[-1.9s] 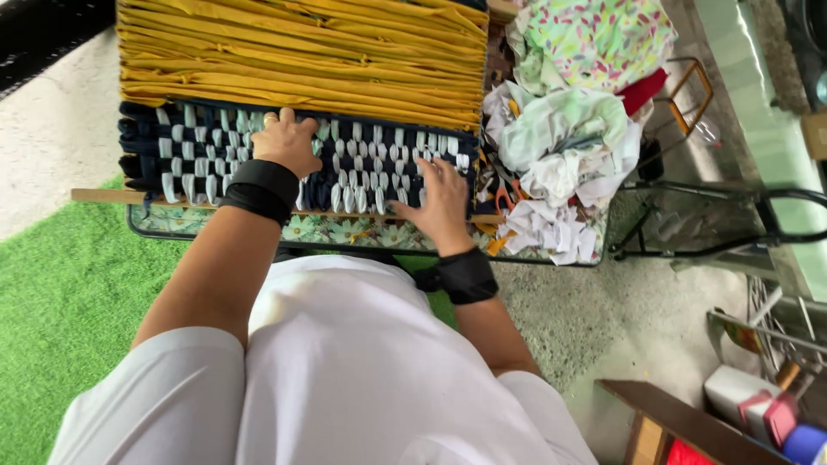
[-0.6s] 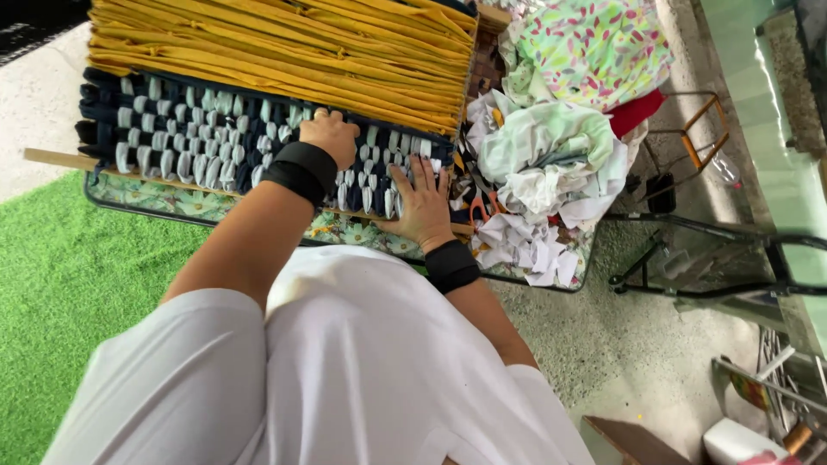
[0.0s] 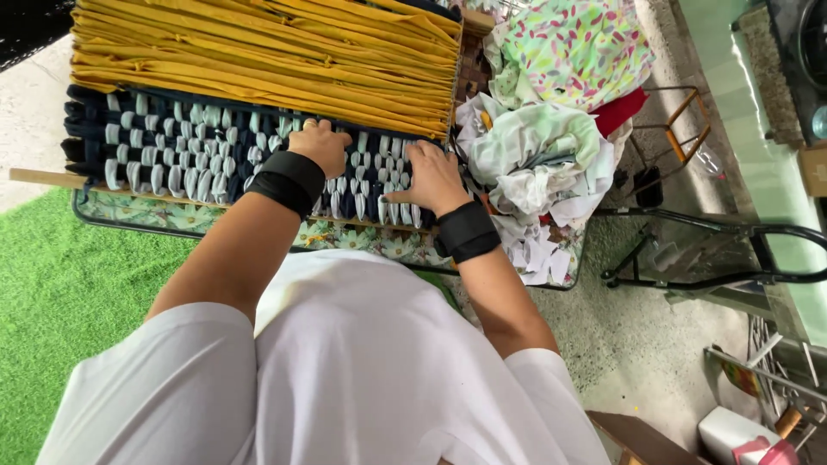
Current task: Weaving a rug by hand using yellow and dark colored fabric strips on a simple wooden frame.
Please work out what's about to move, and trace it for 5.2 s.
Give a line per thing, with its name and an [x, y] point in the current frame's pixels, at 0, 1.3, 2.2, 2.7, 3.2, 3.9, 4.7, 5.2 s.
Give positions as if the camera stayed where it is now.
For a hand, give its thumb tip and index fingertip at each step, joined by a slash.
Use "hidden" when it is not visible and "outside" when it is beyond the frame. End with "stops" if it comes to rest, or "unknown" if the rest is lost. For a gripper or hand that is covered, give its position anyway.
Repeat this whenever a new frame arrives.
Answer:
yellow and navy fabric strip pair: [258, 107] [274, 97] [440, 118] [596, 211] [475, 149] [451, 129] [423, 122] [208, 68]
left hand: [334, 155]/[348, 138] [107, 78]/[120, 76] [389, 97]/[375, 45] [417, 140]/[433, 146] [397, 132]/[385, 108] [398, 131]/[402, 134] [378, 109]/[373, 107] outside
right hand: [387, 199]/[409, 142] [387, 227]/[403, 193] [516, 98]/[504, 114] [679, 169]/[699, 163] [457, 130]/[463, 122] [418, 125]/[417, 123] [434, 127]/[438, 127] [413, 119]/[417, 119]

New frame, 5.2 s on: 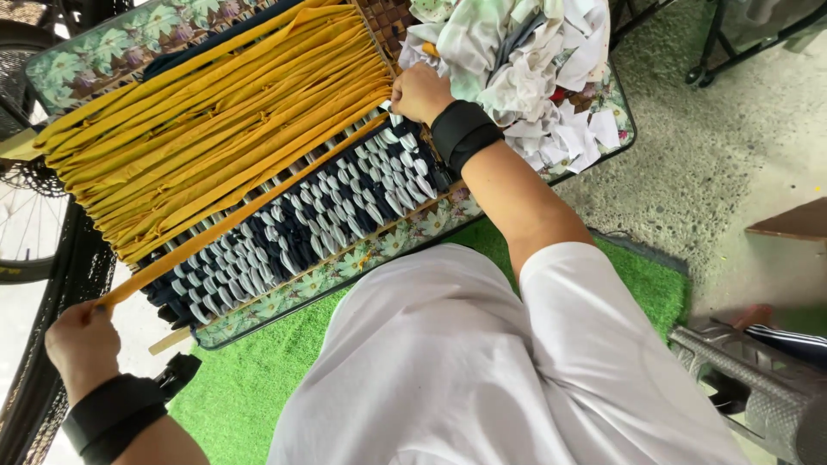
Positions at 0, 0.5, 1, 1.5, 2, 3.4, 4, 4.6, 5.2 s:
yellow and navy fabric strip pair: [246, 211] [248, 204] [179, 186] [499, 77] [521, 117] [318, 159] [228, 206] [187, 182] [553, 67]
left hand: [101, 302]/[101, 303] [119, 289]/[113, 290] [67, 233]/[72, 228] [360, 119]/[368, 119] [378, 127]/[356, 135] [267, 181]/[268, 182] [82, 287]/[82, 286] [150, 171]/[153, 166] [350, 140]/[353, 136]
right hand: [396, 108]/[398, 105] [403, 102]/[395, 107] [340, 97]/[331, 63] outside outside [382, 111]/[381, 112] [379, 116]/[374, 110] [215, 179]/[183, 109] outside

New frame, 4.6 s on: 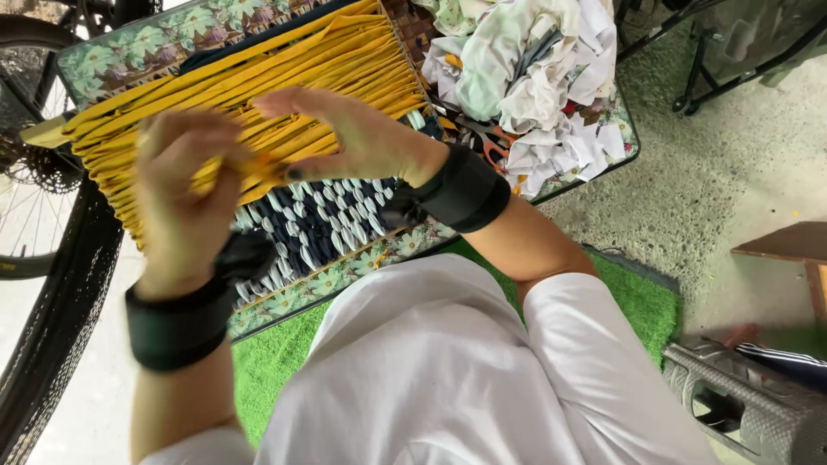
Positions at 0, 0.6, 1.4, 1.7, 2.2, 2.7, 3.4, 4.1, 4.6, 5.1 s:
yellow and navy fabric strip pair: [265, 168] [578, 74] [385, 128] [376, 132] [384, 133] [278, 191] [282, 184] [496, 62] [567, 63] [449, 125]
left hand: [233, 158]/[242, 151] [375, 147]/[377, 145] [376, 144]/[383, 141] [388, 137]/[379, 127] [379, 134]/[366, 139] [150, 254]/[135, 256] [158, 251]/[155, 248] [376, 119]/[382, 117] [393, 132]/[370, 133] [379, 133]/[382, 137]
right hand: [289, 166]/[274, 102] outside [386, 130]/[383, 127] [380, 140]/[381, 139] [399, 116]/[399, 109] [411, 112]/[409, 104] [423, 111]/[414, 110] outside outside [386, 124]/[394, 123]

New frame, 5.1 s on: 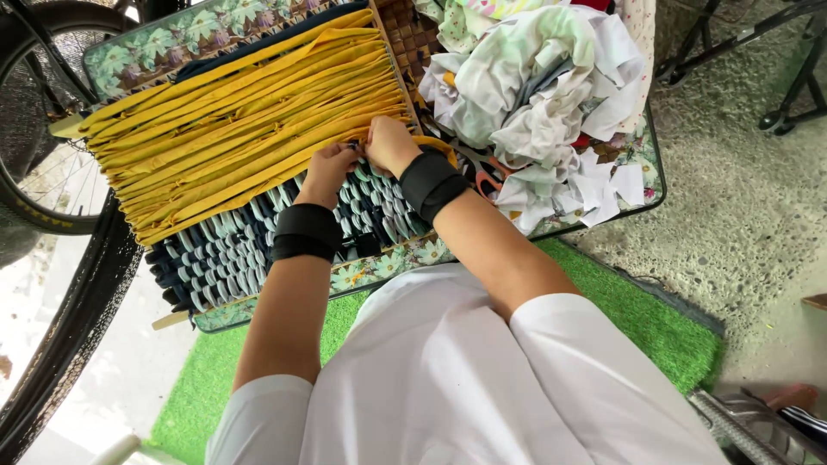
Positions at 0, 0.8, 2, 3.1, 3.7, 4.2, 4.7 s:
yellow and navy fabric strip pair: [433, 143] [349, 144] [210, 169] [373, 149] [348, 159] [282, 207] [285, 214]
left hand: [355, 151]/[359, 155] [329, 155]/[322, 158] [170, 180]/[170, 177] [371, 163]/[363, 170] [361, 174]/[343, 153] [182, 252]/[179, 251] [174, 266]/[172, 264]
right hand: [366, 141]/[374, 140] [367, 125]/[382, 115] [243, 162]/[216, 110] [370, 153]/[378, 143] [361, 162]/[369, 164] [378, 157]/[386, 149] [407, 150]/[412, 157]

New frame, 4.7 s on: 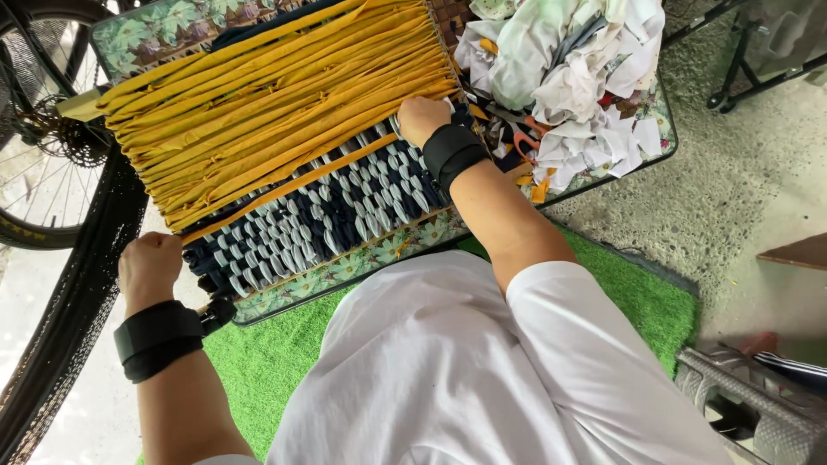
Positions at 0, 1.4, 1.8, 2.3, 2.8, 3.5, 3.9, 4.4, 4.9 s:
yellow and navy fabric strip pair: [287, 189] [383, 127] [370, 125] [316, 166] [284, 184] [409, 64] [490, 98] [375, 119] [366, 122]
left hand: [173, 240]/[169, 240] [378, 137]/[372, 139] [375, 135]/[376, 120] [240, 197]/[240, 200] [165, 245]/[178, 242] [331, 109]/[345, 94] [356, 130]/[355, 124] [359, 134]/[361, 133] [352, 127]/[357, 128]
right hand: [409, 124]/[414, 131] [384, 118]/[374, 121] [369, 134]/[374, 135] [393, 118]/[397, 115] [397, 111]/[399, 118] [392, 61]/[373, 24] [498, 40]/[486, 8] [365, 113]/[367, 112] [371, 123]/[378, 121]

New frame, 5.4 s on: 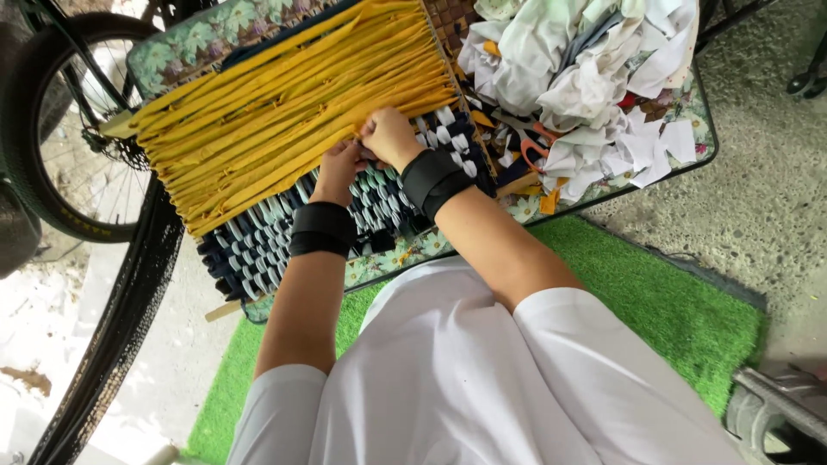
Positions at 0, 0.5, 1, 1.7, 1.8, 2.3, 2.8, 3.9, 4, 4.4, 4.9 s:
yellow and navy fabric strip pair: [362, 139] [362, 146] [318, 177] [305, 194] [301, 192] [329, 117] [422, 170] [370, 159] [371, 162] [361, 161] [304, 190]
left hand: [356, 139]/[366, 143] [371, 156]/[369, 142] [238, 208]/[246, 207] [199, 244]/[211, 237] [196, 237]/[208, 228] [308, 124]/[332, 132] [380, 163]/[366, 156] [367, 168]/[370, 163] [366, 168]/[367, 165] [344, 173]/[345, 168] [207, 239]/[213, 237]
right hand: [360, 130]/[366, 136] [376, 151]/[391, 153] [390, 142]/[392, 131] [411, 131]/[417, 136] [392, 126]/[400, 124] [324, 113]/[301, 81] [433, 115]/[428, 124] [374, 159]/[386, 157] [376, 154]/[384, 154] [389, 136]/[393, 140] [404, 133]/[397, 132]

